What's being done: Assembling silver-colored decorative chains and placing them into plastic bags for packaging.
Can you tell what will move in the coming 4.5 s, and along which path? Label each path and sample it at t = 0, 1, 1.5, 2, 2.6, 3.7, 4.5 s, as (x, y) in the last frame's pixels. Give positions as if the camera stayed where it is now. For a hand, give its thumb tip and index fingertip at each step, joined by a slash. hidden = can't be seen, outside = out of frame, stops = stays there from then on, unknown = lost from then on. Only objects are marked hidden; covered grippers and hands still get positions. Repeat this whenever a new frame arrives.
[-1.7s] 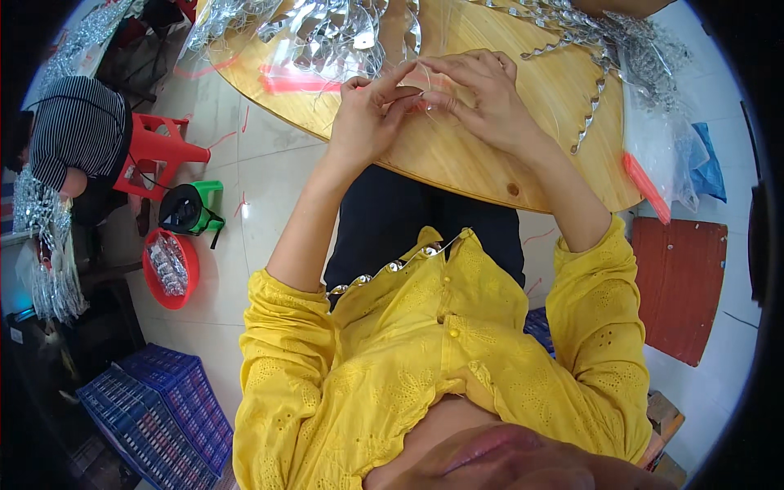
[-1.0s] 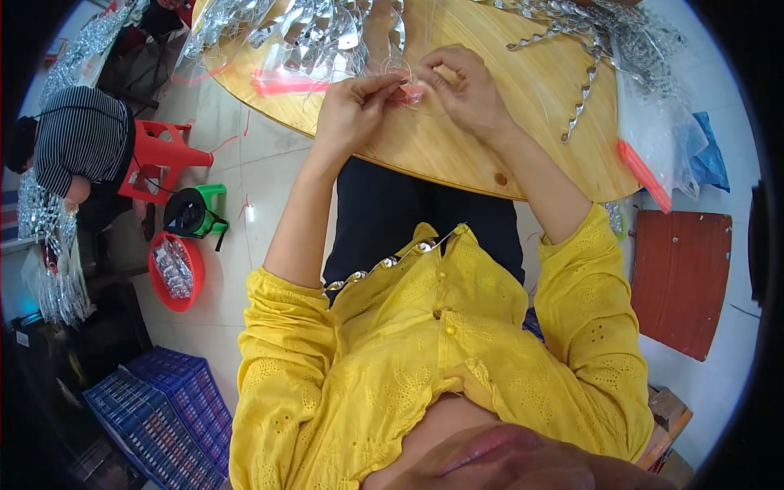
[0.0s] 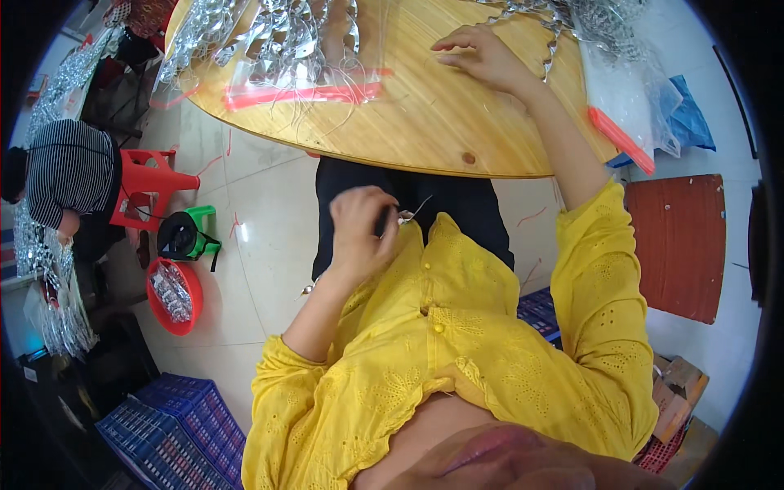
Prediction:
silver twisted metal strip: (377, 235) (379, 212) (387, 204) (394, 208) (394, 207) stops
left hand: (390, 219)/(388, 196) (382, 173)/(401, 171) (390, 158)/(407, 155) (403, 168)/(413, 149) (403, 168)/(411, 149) (409, 175)/(422, 158) (406, 150)/(416, 143)
right hand: (447, 59)/(445, 50) (453, 113)/(449, 102) (434, 158)/(435, 154) (432, 156)/(433, 151) (430, 161)/(431, 155) (427, 159)/(436, 116) (425, 168)/(427, 104)

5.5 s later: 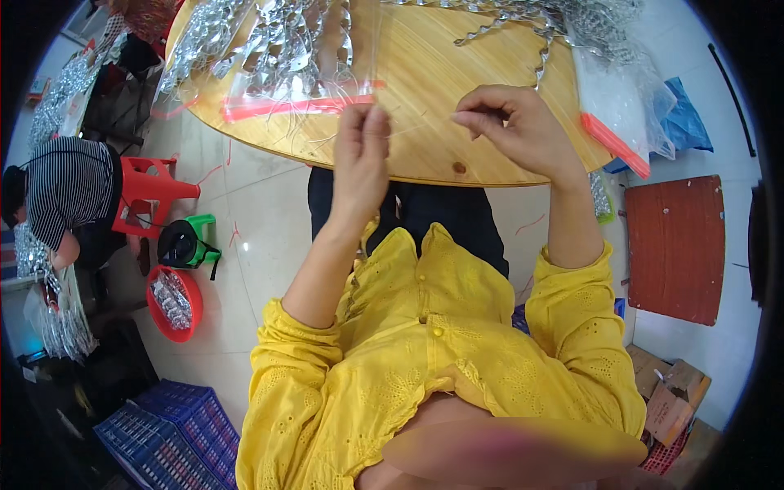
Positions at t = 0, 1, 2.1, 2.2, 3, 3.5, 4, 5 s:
silver twisted metal strip: (364, 240) (384, 249) (374, 268) (373, 269) (366, 241) (383, 205) (391, 209) (394, 217)
thin pale string: (423, 118) (450, 121) (537, 147) (537, 147) hidden hidden hidden hidden
thin pale string: hidden hidden hidden hidden (435, 134) (438, 143) (424, 148) (419, 146)
left hand: (382, 112)/(389, 122) (446, 111)/(449, 117) (423, 221)/(417, 207) (424, 221)/(417, 204) (398, 199)/(396, 169) (381, 148)/(396, 138) (397, 156)/(411, 146) (402, 162)/(419, 157)
right hand: (467, 119)/(468, 118) (465, 124)/(466, 114) (574, 100)/(569, 66) (568, 84)/(562, 58) (458, 143)/(453, 124) (449, 149)/(453, 138) (436, 161)/(452, 138) (437, 164)/(459, 133)

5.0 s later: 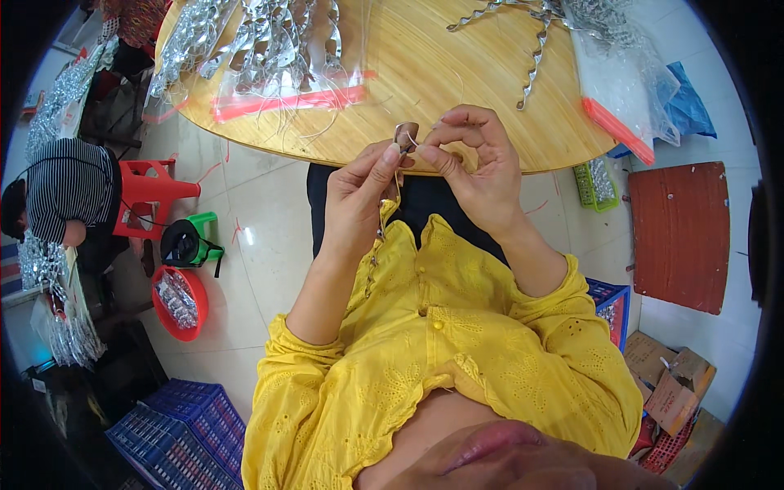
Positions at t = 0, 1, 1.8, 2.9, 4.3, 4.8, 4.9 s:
silver twisted metal strip: (387, 211) (391, 219) (369, 222) (374, 231) (379, 220) (373, 232) (373, 232)
thin pale string: (410, 137) (409, 158) (409, 110) (443, 86) (432, 120) (442, 144) (441, 139)
left hand: (393, 154)/(411, 149) (378, 164)/(407, 147) (349, 89)/(365, 99) (439, 72)/(444, 84) (427, 134)/(436, 124) (432, 149)/(438, 163) (430, 145)/(438, 155)
right hand: (429, 155)/(451, 122) (429, 163)/(444, 132) (459, 127)/(461, 128) (471, 95)/(468, 83) (452, 140)/(433, 120) (449, 153)/(434, 142) (455, 147)/(446, 140)

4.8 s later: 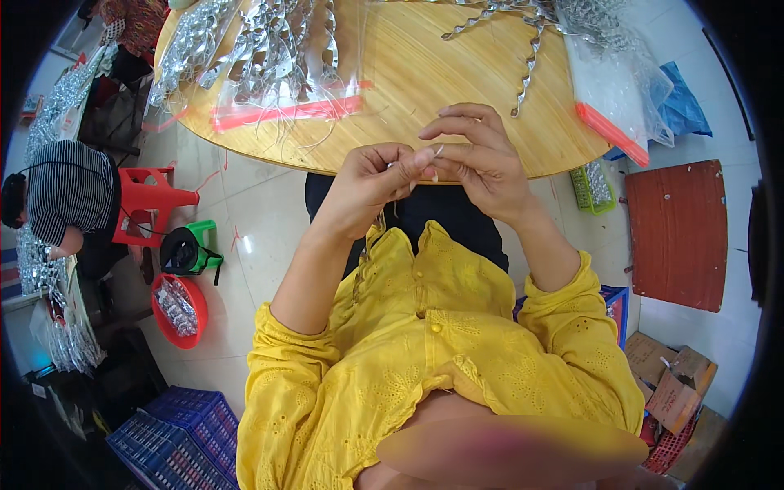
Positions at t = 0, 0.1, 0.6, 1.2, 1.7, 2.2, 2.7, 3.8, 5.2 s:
silver twisted metal strip: (371, 239) (371, 239) (352, 241) (341, 262) (389, 234) (402, 20) hidden hidden hidden
thin pale string: (437, 152) (437, 146) (412, 158) (393, 171) (416, 146) (435, 125) hidden hidden hidden
bunch of silver twisted metal strips: (273, 48) (273, 48) (273, 48) (273, 48) (273, 48) (273, 48) (311, 52) (327, 67) (337, 66)
left hand: (428, 157)/(434, 170) (426, 153)/(434, 162) (390, 162)/(390, 170) (356, 192)/(360, 201) (501, 439)/(466, 410) (283, 38)/(266, 14) (306, 69)/(265, 51) (318, 109)/(293, 88) (324, 73)/(284, 59)
right hand: (445, 160)/(430, 150) (451, 154)/(442, 148) (477, 143)/(469, 137) (537, 88)/(537, 81) (436, 201)/(417, 244) (384, 11)/(390, 10) (330, 41)/(347, 35) (343, 38)/(350, 48) (335, 36)/(332, 51)

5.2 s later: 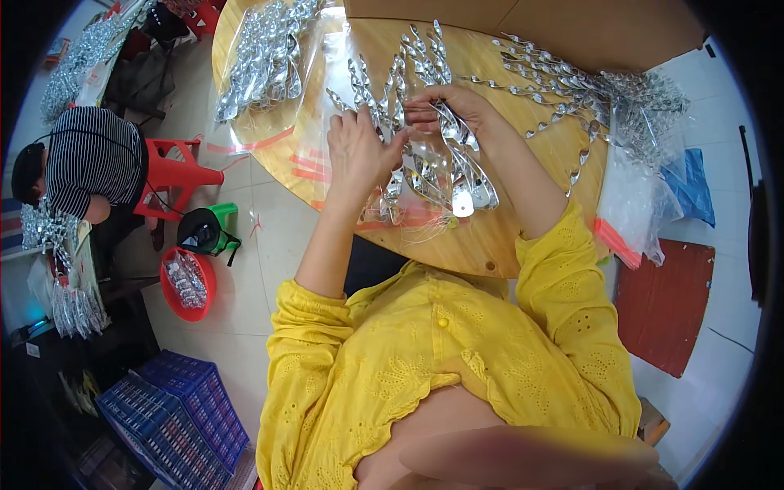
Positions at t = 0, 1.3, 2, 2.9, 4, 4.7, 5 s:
bunch of silver twisted metal strips: (416, 132) (479, 146) (433, 136) (490, 114) (587, 223) (487, 255) (506, 245)
clear plastic bag with red seal strip: (396, 147) (396, 147) (396, 147) (396, 147) (408, 150) (422, 123) (425, 127)
left hand: (404, 137)/(366, 107) (379, 147)/(353, 127) (408, 141)/(366, 120) (479, 184)/(453, 88) (390, 185)/(400, 173) (407, 156)/(410, 143) (440, 185)/(447, 174)
right hand: (419, 97)/(411, 106) (481, 94)/(481, 102) (420, 113)/(420, 117) (456, 178)/(458, 114) (614, 213)/(574, 172) (473, 247)/(460, 247) (485, 217)/(464, 216)

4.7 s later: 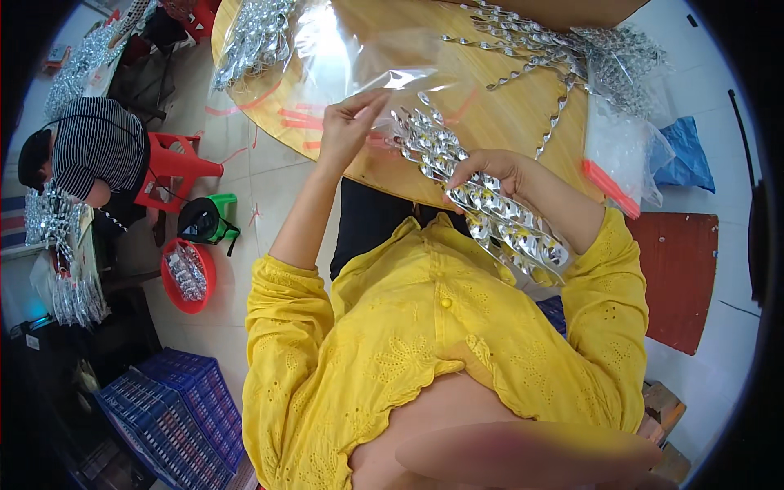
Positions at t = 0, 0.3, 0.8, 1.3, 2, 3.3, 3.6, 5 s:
bunch of silver twisted metal strips: (472, 190) (488, 175) (476, 179) (448, 167) (420, 168) hidden outside outside
clear plastic bag with red seal strip: (394, 71) (392, 65) (404, 74) (396, 76) (410, 120) hidden outside (361, 1)
left hand: (385, 105)/(388, 95) (416, 123)/(421, 112) (421, 141)/(439, 126) (402, 107)/(407, 76) (394, 206)/(387, 171) unknown
right hand: (457, 185)/(445, 190) (465, 153)/(445, 157) (453, 143)/(431, 151) (427, 133)/(422, 147) (464, 189)/(449, 180) outside outside outside

